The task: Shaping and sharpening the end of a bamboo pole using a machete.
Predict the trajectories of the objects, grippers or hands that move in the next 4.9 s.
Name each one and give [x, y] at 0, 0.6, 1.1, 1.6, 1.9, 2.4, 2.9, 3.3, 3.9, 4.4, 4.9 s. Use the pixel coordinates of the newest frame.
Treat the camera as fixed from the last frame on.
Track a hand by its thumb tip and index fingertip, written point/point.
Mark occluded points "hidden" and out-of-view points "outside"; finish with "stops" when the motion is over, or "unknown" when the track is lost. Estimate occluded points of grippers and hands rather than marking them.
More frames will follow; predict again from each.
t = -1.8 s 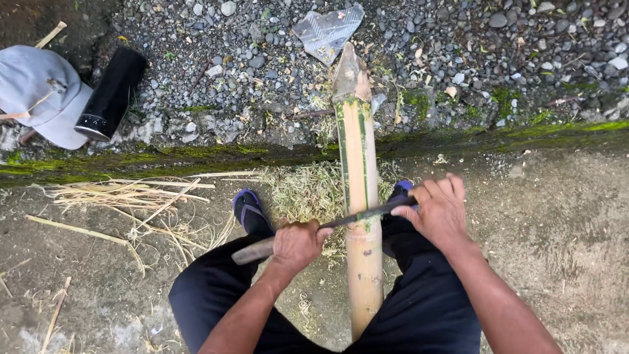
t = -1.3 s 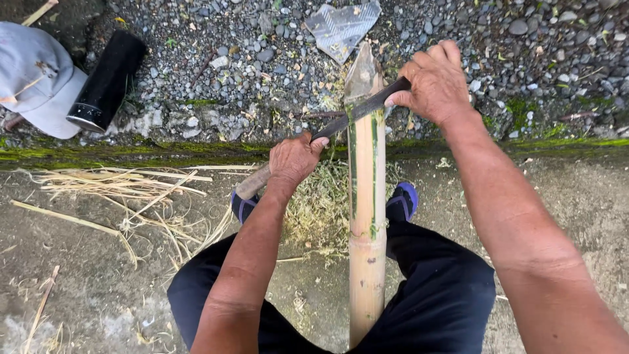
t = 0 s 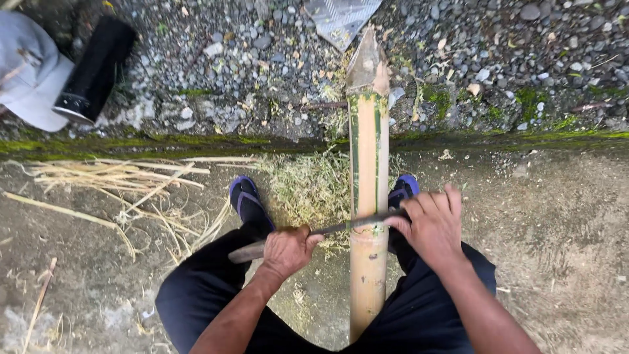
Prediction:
machete with wooden handle: [344, 226] [342, 137] [340, 199] [338, 202] [337, 222] [341, 200] [342, 200] [343, 218] [339, 227] [346, 104] [347, 134]
left hand: [321, 233]/[303, 240] [321, 153]/[302, 167] [323, 212]/[305, 217] [325, 216]/[304, 218] [324, 223]/[305, 220] [320, 219]/[307, 215] [326, 206]/[308, 202] [328, 223]/[309, 221] [332, 225]/[311, 221] [335, 117]/[309, 125] [338, 148]/[312, 151]
right hand: [384, 218]/[403, 198] [384, 123]/[403, 108] [391, 198]/[411, 176] [391, 199]/[409, 178] [391, 220]/[413, 202] [392, 212]/[411, 195] [392, 210]/[414, 192] [390, 225]/[410, 209] [396, 222]/[411, 199] [403, 91]/[420, 54] [399, 123]/[409, 93]

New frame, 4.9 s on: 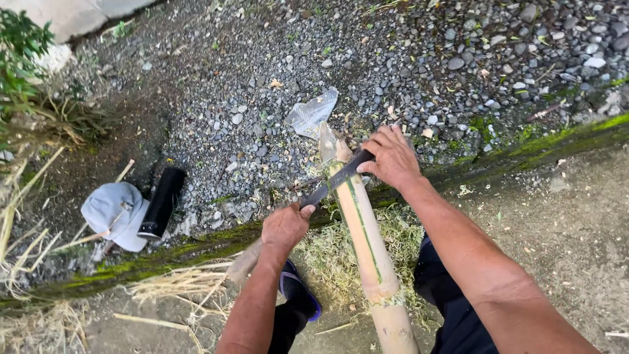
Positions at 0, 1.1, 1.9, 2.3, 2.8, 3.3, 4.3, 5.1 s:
machete with wooden handle: [320, 193] [320, 187] [326, 214] [323, 209] [326, 206] [342, 266] [341, 274] [350, 277]
left hand: [312, 205]/[298, 213] [313, 199]/[301, 205] [318, 222]/[306, 230] [315, 211]/[307, 228] [321, 215]/[309, 224] [336, 278]/[322, 286] [329, 280]/[318, 291] [335, 281]/[323, 289]
right hand: [361, 174]/[362, 149] [368, 159]/[369, 140] [374, 192]/[377, 170] [372, 177]/[372, 157] [373, 181]/[373, 159] [392, 245]/[396, 223] [390, 251]/[399, 231] [399, 255]/[407, 234]

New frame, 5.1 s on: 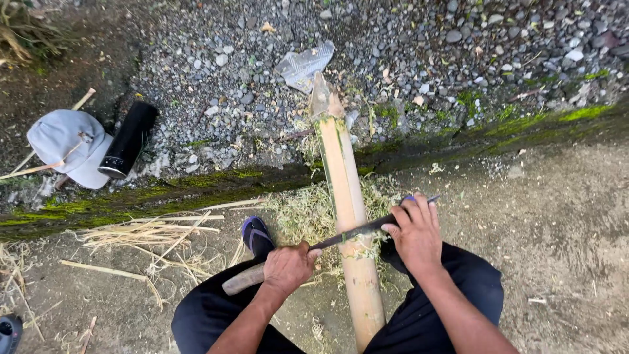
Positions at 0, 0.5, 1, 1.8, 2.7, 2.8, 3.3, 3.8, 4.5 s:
machete with wooden handle: [332, 241] [329, 198] [341, 243] [336, 197] [323, 207] [329, 236] [319, 172] [319, 169] [347, 208]
pointed bamboo pole: [349, 212] [349, 212] [349, 212] [349, 212] [349, 212] [349, 212] [349, 212] [349, 212] [346, 199]
left hand: [316, 245]/[303, 252] [314, 209]/[298, 218] [325, 245]/[310, 249] [322, 207]/[309, 219] [312, 214]/[299, 228] [314, 242]/[302, 254] [305, 190]/[295, 204] [307, 184]/[295, 195] [325, 229]/[311, 244]
right hand: [383, 222]/[393, 203] [375, 182]/[381, 161] [457, 188]/[474, 169] [450, 187]/[458, 173] [366, 181]/[378, 156] [371, 214]/[381, 187] [349, 148]/[356, 122] [354, 147]/[360, 118] [344, 239]/[344, 223]

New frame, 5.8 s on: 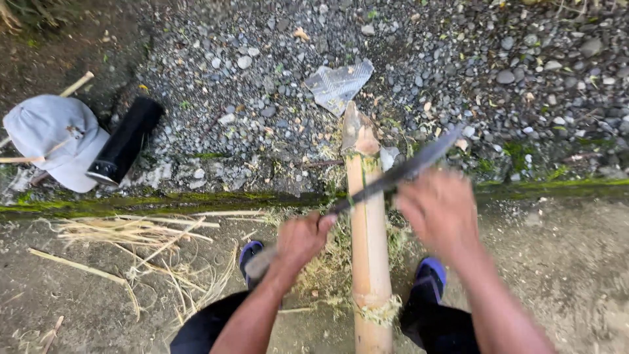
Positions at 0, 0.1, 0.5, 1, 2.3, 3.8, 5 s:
machete with wooden handle: [356, 199] [353, 184] [345, 164] [343, 181] [340, 174] [354, 278] [404, 218]
clear patterned glass shard: [338, 86] [338, 86] [338, 86] [338, 86] [338, 86] [338, 86] [337, 102]
left hand: [335, 221]/[321, 231] [333, 203]/[316, 218] [329, 179]/[312, 190] [329, 196]/[312, 200] [324, 188]/[308, 199] [335, 288]/[320, 291] [324, 110]/[303, 104]
right hand: [399, 204]/[404, 194] [395, 169]/[401, 139] [394, 147]/[399, 121] [393, 168]/[401, 145] [392, 163]/[393, 146] [409, 273]/[413, 244] [398, 236]/[386, 228]

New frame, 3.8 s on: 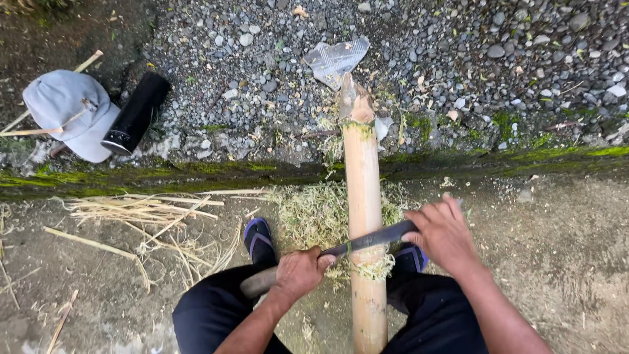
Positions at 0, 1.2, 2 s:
machete with wooden handle: [351, 246] [399, 189] [382, 184]
pointed bamboo pole: [365, 214] [354, 207] [359, 208]
clear patterned glass shard: [335, 61] [334, 80] [316, 99]
left hand: [333, 257]/[318, 261] [320, 88]/[300, 82] [308, 107]/[307, 109]
right hand: [403, 238]/[406, 211] [393, 205]/[382, 200] [370, 218]/[369, 211]

